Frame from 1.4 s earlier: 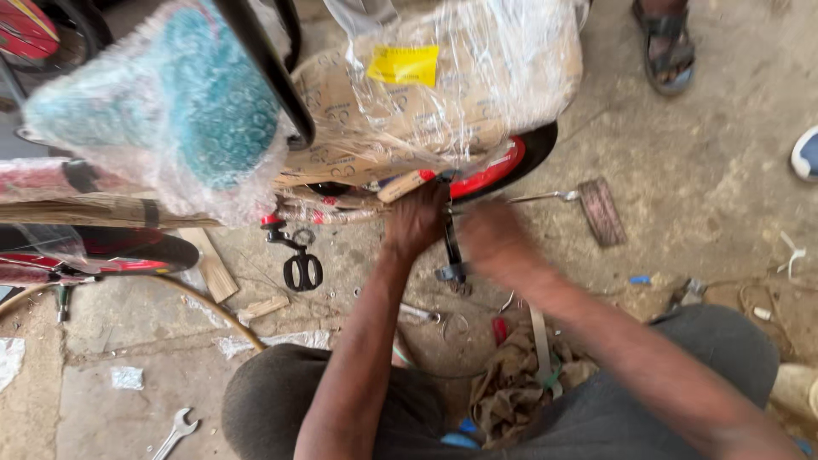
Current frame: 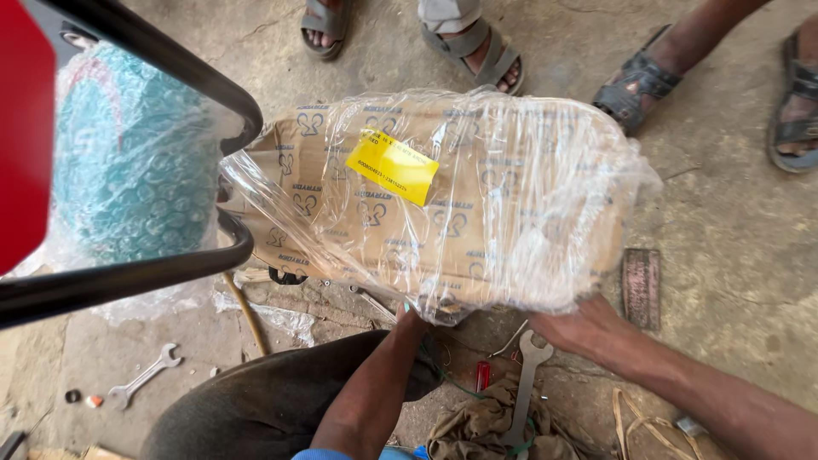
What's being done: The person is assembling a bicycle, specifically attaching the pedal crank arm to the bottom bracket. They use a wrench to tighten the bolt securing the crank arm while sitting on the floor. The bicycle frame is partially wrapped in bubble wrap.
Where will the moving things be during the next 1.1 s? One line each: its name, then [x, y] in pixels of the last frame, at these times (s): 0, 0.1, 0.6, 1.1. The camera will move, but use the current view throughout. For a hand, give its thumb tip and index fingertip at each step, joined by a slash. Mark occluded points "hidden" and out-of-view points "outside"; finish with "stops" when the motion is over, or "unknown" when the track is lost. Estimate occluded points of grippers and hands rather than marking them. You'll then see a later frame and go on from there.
long silver ring spanner: [501, 319] [501, 319] [501, 319] [505, 287]
right hand: [523, 300]/[524, 288] [536, 312]/[530, 282] [629, 302]/[629, 297] [559, 248]/[564, 244]

